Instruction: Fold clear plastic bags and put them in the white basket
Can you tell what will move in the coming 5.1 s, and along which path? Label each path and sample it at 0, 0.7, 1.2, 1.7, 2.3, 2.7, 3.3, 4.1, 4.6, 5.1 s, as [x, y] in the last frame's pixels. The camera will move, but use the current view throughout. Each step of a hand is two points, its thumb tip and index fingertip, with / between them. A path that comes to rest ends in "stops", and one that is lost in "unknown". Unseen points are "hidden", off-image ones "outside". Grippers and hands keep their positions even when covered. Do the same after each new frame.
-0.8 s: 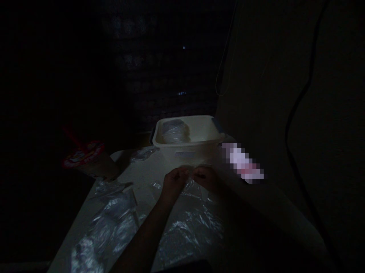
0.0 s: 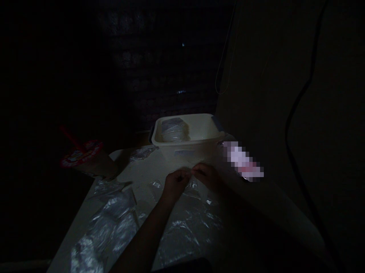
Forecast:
clear plastic glove-shaped bag: [188, 218] [189, 218] [188, 219] [187, 219] [186, 222] [186, 220] [183, 221] [183, 219] [183, 224] [181, 225]
left hand: [190, 176]/[190, 178] [185, 172]/[187, 175] [187, 174]/[189, 176] [187, 173]/[189, 175] [217, 257]/[217, 226] outside/[227, 262] outside/[225, 269] outside outside/[221, 269] outside
right hand: [192, 171]/[192, 174] [193, 171]/[193, 174] [193, 171]/[193, 175] [196, 167]/[194, 170] [213, 186]/[207, 192] [205, 180]/[201, 185] [199, 171]/[196, 173] [215, 192]/[217, 193] [211, 190]/[212, 186] [195, 191]/[194, 191]

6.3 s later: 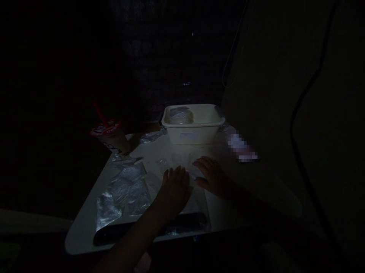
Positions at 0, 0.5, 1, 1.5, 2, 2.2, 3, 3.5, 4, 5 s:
right hand: [195, 182]/[192, 166] [199, 213]/[197, 173] [200, 216]/[196, 176] [205, 207]/[205, 203] [210, 199]/[204, 199] [207, 201]/[198, 199] [209, 214]/[211, 218] [207, 175]/[200, 173] [148, 169]/[147, 168] [166, 161]/[160, 158]

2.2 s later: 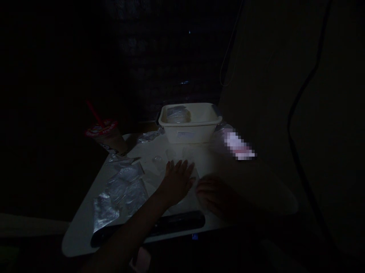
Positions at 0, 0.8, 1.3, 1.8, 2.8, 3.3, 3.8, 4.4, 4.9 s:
clear plastic glove-shaped bag: [181, 188] [181, 188] [180, 187] [175, 189] [183, 185] [185, 187] stops
small folded clear plastic bag: [136, 199] [136, 199] [136, 199] [136, 199] [136, 199] [140, 198] [151, 202] stops
left hand: [193, 180]/[194, 167] [195, 184]/[195, 168] [164, 193]/[167, 179] [176, 235]/[180, 209] [166, 212]/[168, 194] [162, 212]/[161, 194] [172, 220]/[175, 203] [169, 224]/[170, 214] [200, 233]/[204, 222]
right hand: [204, 200]/[195, 198] [206, 213]/[208, 216] [205, 174]/[197, 173] [145, 169]/[144, 168] [163, 161]/[157, 158] [179, 157]/[178, 156] stops

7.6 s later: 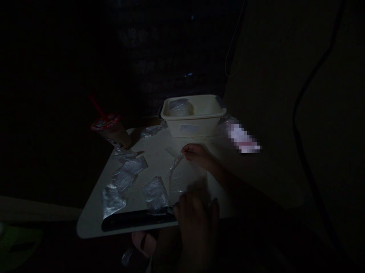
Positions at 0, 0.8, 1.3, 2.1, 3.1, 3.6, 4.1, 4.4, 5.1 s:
clear plastic glove-shaped bag: [189, 182] [189, 178] [189, 179] [189, 179] [190, 179] [193, 178] [192, 178] [192, 173] [191, 172]
right hand: [183, 154]/[183, 153] [184, 154]/[183, 153] [184, 154]/[183, 153] [184, 155]/[183, 154] [183, 154]/[182, 151] [186, 152]/[185, 150] [186, 149]/[185, 147] [186, 145]/[186, 144] [186, 145]/[186, 144]

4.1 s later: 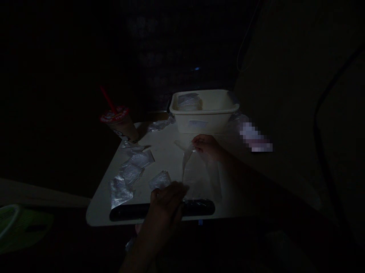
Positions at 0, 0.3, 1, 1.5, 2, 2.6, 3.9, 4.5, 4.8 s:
left hand: [179, 204]/[190, 189] [184, 199]/[191, 186] [182, 189]/[182, 181] [183, 196]/[184, 187] [183, 191]/[188, 187] [182, 194]/[185, 192] [158, 193]/[159, 188] [178, 209]/[188, 197] [170, 176]/[174, 174]

